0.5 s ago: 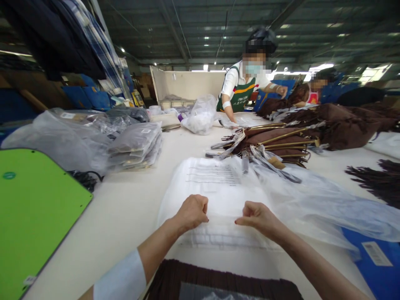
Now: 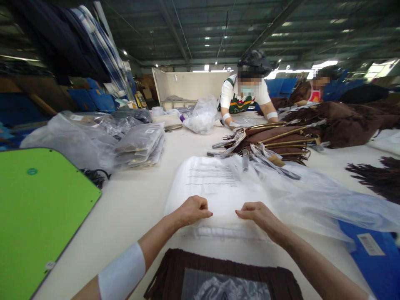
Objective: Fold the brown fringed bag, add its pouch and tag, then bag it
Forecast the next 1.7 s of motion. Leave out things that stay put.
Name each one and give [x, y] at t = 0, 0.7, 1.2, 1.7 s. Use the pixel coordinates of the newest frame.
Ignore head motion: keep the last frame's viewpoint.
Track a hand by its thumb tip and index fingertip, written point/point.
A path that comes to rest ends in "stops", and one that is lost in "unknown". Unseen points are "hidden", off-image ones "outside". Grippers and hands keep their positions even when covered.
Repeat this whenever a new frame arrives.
clear plastic bag with printed text: [216, 193] [215, 199] [222, 202] [227, 204]
left hand: [211, 214]/[203, 215] [195, 222]/[195, 224] [163, 215]/[162, 218] [174, 224]/[168, 219]
right hand: [236, 211]/[246, 219] [250, 221]/[247, 227] [287, 239]/[282, 230] [290, 239]/[291, 239]

